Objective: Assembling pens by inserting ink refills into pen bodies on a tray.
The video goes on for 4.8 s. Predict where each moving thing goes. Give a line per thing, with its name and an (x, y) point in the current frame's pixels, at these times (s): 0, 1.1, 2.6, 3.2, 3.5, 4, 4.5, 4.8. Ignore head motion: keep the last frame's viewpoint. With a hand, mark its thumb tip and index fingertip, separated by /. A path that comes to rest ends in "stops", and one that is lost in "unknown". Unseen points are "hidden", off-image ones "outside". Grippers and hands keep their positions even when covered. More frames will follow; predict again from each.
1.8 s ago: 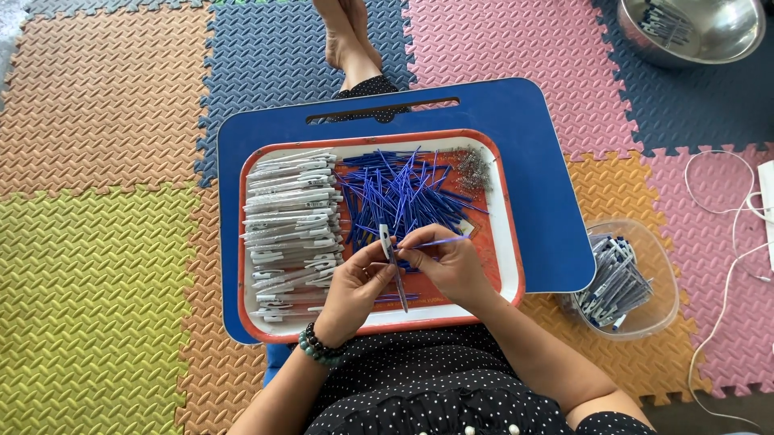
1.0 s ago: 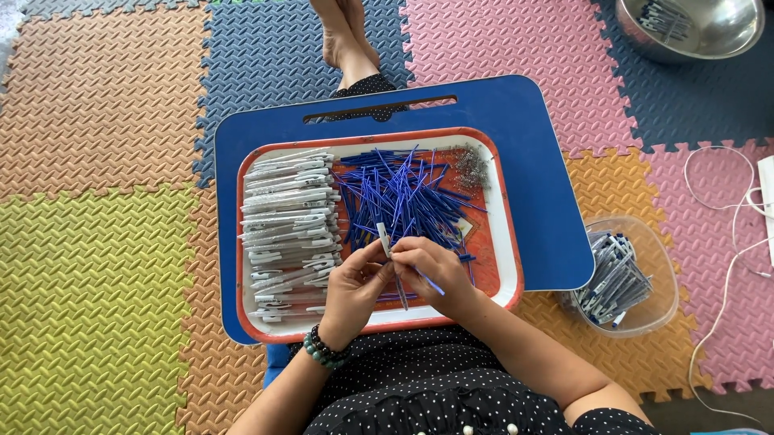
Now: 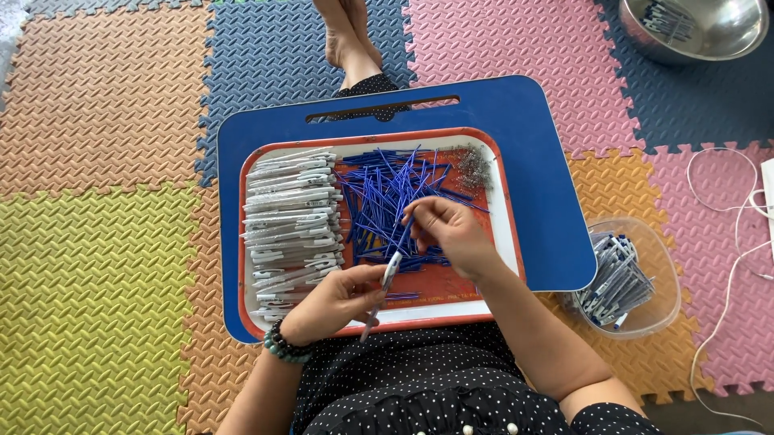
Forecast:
white and clear pen body: (382, 291) (346, 303) hidden hidden hidden hidden hidden hidden
thin blue ink refill: hidden (393, 240) (470, 278) stops
bunch of clear pen bodies: hidden hidden hidden hidden (610, 269) (664, 297) (602, 186) (404, 289)
short dark blue pen plunger: (405, 234) (378, 260) hidden hidden hidden hidden hidden hidden
left hand: (384, 293)/(392, 265) (352, 281)/(366, 265) (345, 276)/(346, 260) (349, 280)/(351, 265) (347, 278)/(350, 265) (346, 276)/(349, 265) (346, 275)/(348, 265) (340, 279)/(344, 257)
right hand: (418, 204)/(409, 211) (415, 220)/(399, 219) (602, 190)/(609, 181) (588, 258)/(607, 263) (593, 267)/(610, 281) (666, 281)/(680, 281) (582, 224)/(594, 201) (403, 295)/(394, 278)

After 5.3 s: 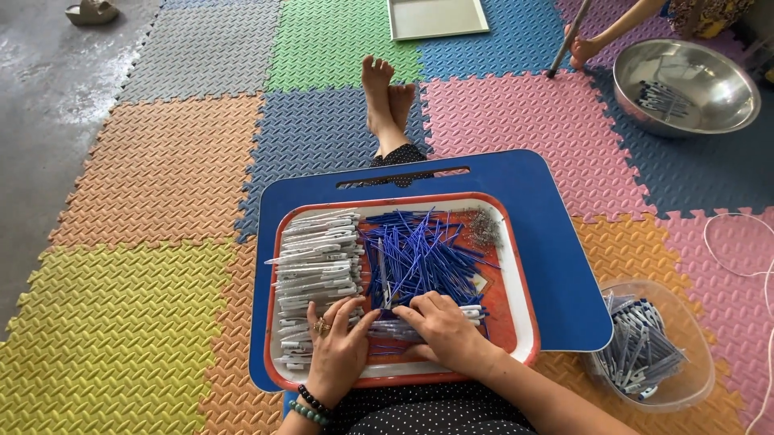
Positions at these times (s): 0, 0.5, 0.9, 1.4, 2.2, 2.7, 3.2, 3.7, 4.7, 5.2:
white and clear pen body: (383, 275) (383, 275) (383, 275) (383, 275) (402, 310) (409, 316) (408, 318) (410, 319) (404, 349) (393, 343)
thin blue ink refill: hidden hidden hidden hidden hidden (445, 290) (443, 300) (440, 311) (475, 260) (454, 276)
short dark blue pen plunger: hidden hidden hidden hidden hidden hidden hidden hidden (425, 288) (410, 290)
left hand: (364, 330)/(377, 312) (386, 304)/(390, 294) (367, 279)/(369, 279) (377, 293)/(390, 291) (401, 312)/(392, 280) (408, 320)/(404, 283) (404, 318)/(396, 288) (408, 320)/(396, 287) (403, 343)/(413, 313) (394, 321)/(404, 301)
right hand: (407, 353)/(397, 307) (426, 270)/(423, 253) (444, 252)/(445, 248) (425, 295)/(436, 292) (459, 283)/(454, 269) (418, 300)/(421, 288) (408, 310)/(416, 302) (409, 312)/(415, 308) (437, 258)/(429, 268) (424, 276)/(410, 281)

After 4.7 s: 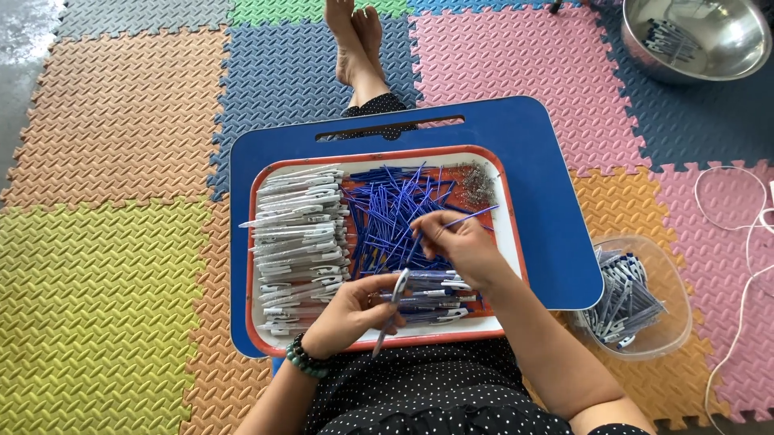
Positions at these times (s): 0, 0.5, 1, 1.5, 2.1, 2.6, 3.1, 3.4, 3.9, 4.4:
white and clear pen body: (391, 311) (380, 306) (362, 310) (361, 310) (366, 307) (291, 278) (290, 279) hidden hidden hidden
thin blue ink refill: (466, 217) (443, 234) (412, 248) (412, 249) (413, 256) (496, 210) (419, 224) (418, 262) (413, 274) (417, 274)
short dark blue pen plunger: (412, 249) (396, 251) hidden hidden hidden hidden hidden hidden hidden hidden
left hand: (390, 305)/(400, 274) (379, 284)/(390, 263) (376, 278)/(386, 275) (374, 276)/(385, 276) (377, 277)/(388, 275) (292, 273)/(272, 231) (296, 284)/(299, 272) (312, 282)/(317, 272) (337, 291)/(323, 255) (334, 292)/(318, 254)
right hand: (425, 217)/(416, 227) (410, 236)/(396, 241) (420, 234)/(404, 246) (436, 223)/(416, 231) (419, 239)/(406, 247) (468, 200)/(449, 210) (409, 209)/(402, 192) (409, 263)/(405, 254) stops

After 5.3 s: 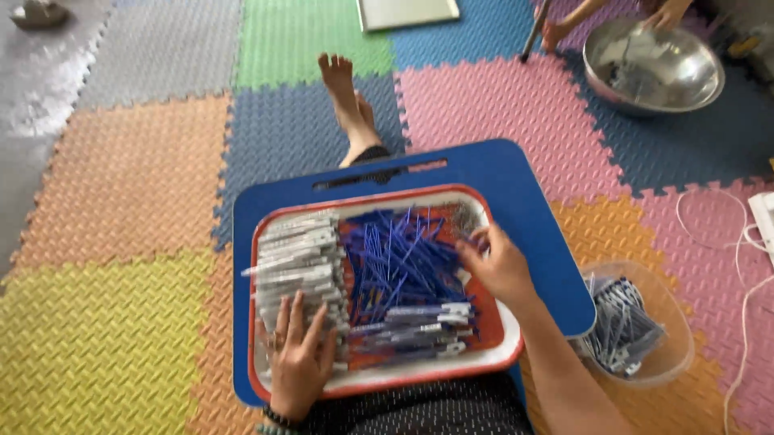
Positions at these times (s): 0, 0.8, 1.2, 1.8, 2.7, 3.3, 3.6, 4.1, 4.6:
thin blue ink refill: hidden (440, 320) (436, 327) (409, 360) (432, 276) (432, 274) (430, 262) (426, 274) (418, 286)
white and clear pen body: hidden hidden hidden (380, 353) (377, 315) (391, 325) (379, 311) stops
left hand: (335, 335)/(326, 308) (378, 337)/(383, 322) (398, 336)/(406, 316) (383, 315)/(406, 320) (377, 321)/(386, 299) (391, 332)/(398, 307) (380, 323)/(381, 289) (381, 311)/(379, 281) (383, 317)/(378, 286)
right hand: (459, 248)/(474, 241) (437, 322)/(439, 311) (432, 318)/(433, 312) (398, 335)/(391, 335) (415, 275)/(406, 281) (413, 285)/(406, 281) (413, 283)/(410, 274) (393, 297)/(394, 285) (384, 307)/(385, 297)

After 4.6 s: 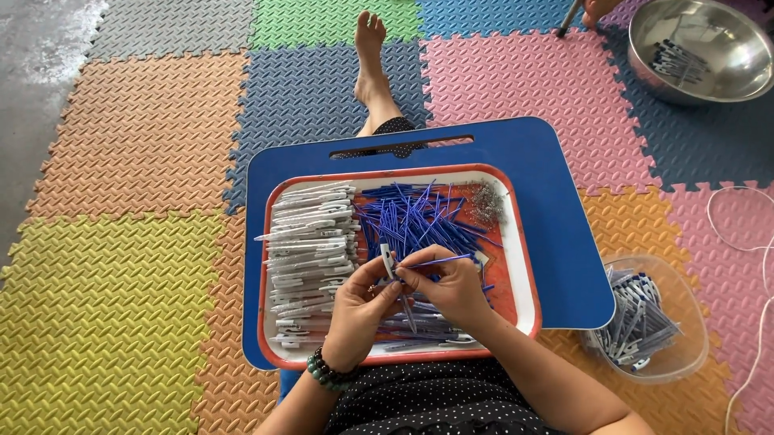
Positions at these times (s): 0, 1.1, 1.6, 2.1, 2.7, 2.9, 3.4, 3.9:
thin blue ink refill: (438, 261) hidden hidden hidden (415, 270) (423, 262) (526, 196) (512, 200)
white and clear pen body: (398, 285) (394, 294) (391, 331) (378, 316) (362, 323) (360, 325) (313, 287) hidden
short dark blue pen plunger: hidden hidden (440, 234) (409, 277) hidden hidden hidden hidden
left hand: (398, 289)/(395, 258) (395, 294)/(397, 267) (396, 334)/(406, 309) (391, 288)/(402, 284) (377, 290)/(376, 299) (375, 292)/(376, 300) (324, 292)/(328, 279) (370, 309)/(337, 260)
right hand: (401, 280)/(402, 269) (410, 254)/(408, 236) (457, 213)/(443, 217) (418, 258)/(392, 266) (432, 253)/(409, 259) (421, 262)/(406, 266) (501, 198)/(509, 201) (492, 202)/(495, 201)

